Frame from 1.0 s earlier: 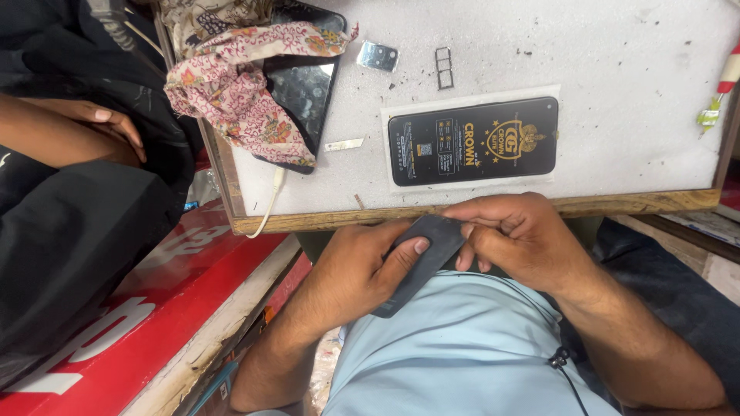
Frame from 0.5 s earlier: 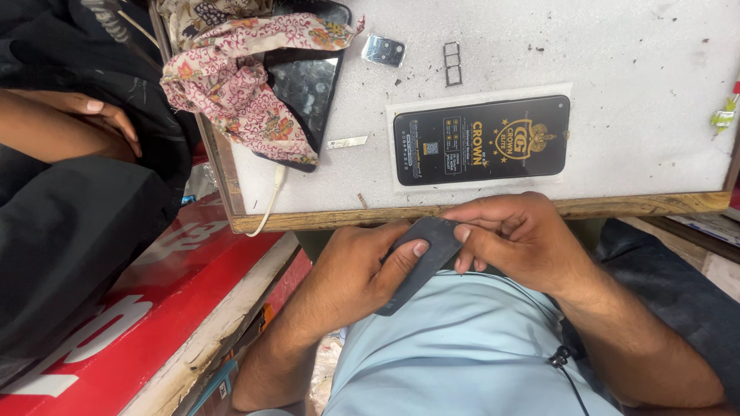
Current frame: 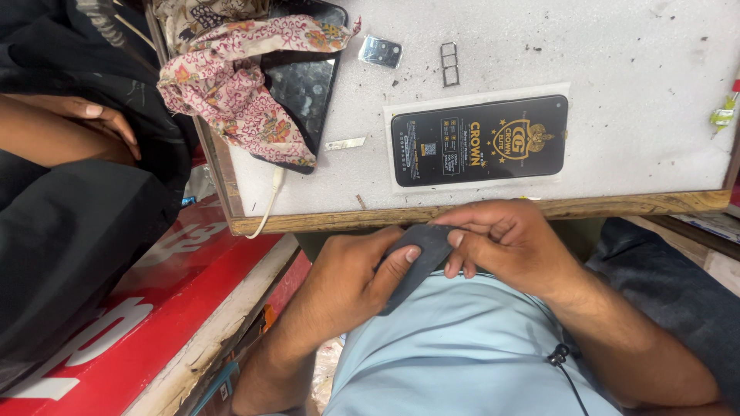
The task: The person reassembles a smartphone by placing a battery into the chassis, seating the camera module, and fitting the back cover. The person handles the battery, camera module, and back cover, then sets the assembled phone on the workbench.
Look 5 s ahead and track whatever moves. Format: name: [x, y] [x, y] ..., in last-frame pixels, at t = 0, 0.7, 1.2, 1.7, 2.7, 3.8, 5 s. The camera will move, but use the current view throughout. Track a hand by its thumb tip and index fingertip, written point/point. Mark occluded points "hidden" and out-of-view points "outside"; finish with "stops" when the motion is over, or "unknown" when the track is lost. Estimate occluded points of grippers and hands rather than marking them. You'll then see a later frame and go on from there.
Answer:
left hand: [415, 251]/[409, 253] [412, 269]/[398, 267] [415, 281]/[398, 279] [392, 254]/[390, 252] [414, 260]/[415, 242] [405, 249]/[413, 240] [419, 248]/[415, 229]
right hand: [455, 240]/[435, 227] [440, 251]/[430, 245] [437, 259]/[427, 252] [453, 245]/[437, 227] [457, 243]/[447, 230] [454, 227]/[442, 232] [417, 263]/[424, 248]

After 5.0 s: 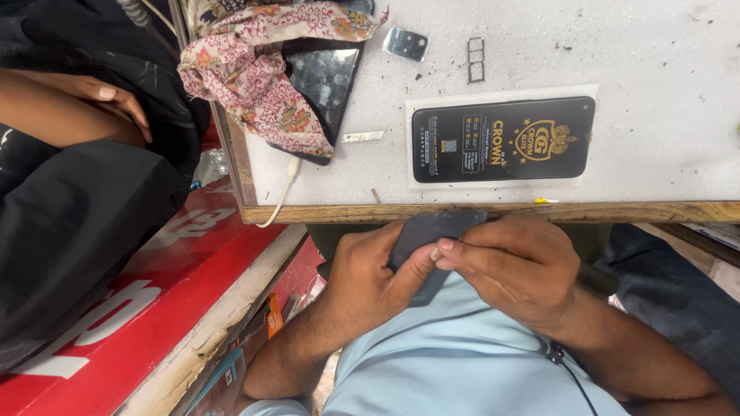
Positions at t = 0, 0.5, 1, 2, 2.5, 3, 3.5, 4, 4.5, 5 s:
dark gray phone back cover: [432, 254] [439, 260] [446, 263] [454, 260] [444, 250] [473, 239] [504, 282] [520, 285] [591, 338] [594, 266]
left hand: [438, 249]/[433, 229] [445, 250]/[441, 235] [452, 245]/[452, 233] [460, 246]/[459, 227] [452, 259]/[443, 235] [333, 212]/[347, 213] [510, 240]/[498, 227] [478, 228]/[481, 212] [710, 149]/outside [668, 81]/[671, 70]
right hand: [435, 264]/[444, 249] [438, 255]/[450, 252] [449, 248]/[460, 247] [455, 254]/[471, 254] [474, 267]/[468, 263] [534, 231]/[526, 230] [528, 251]/[528, 244] [536, 260]/[531, 267] [623, 336]/[607, 324] outside

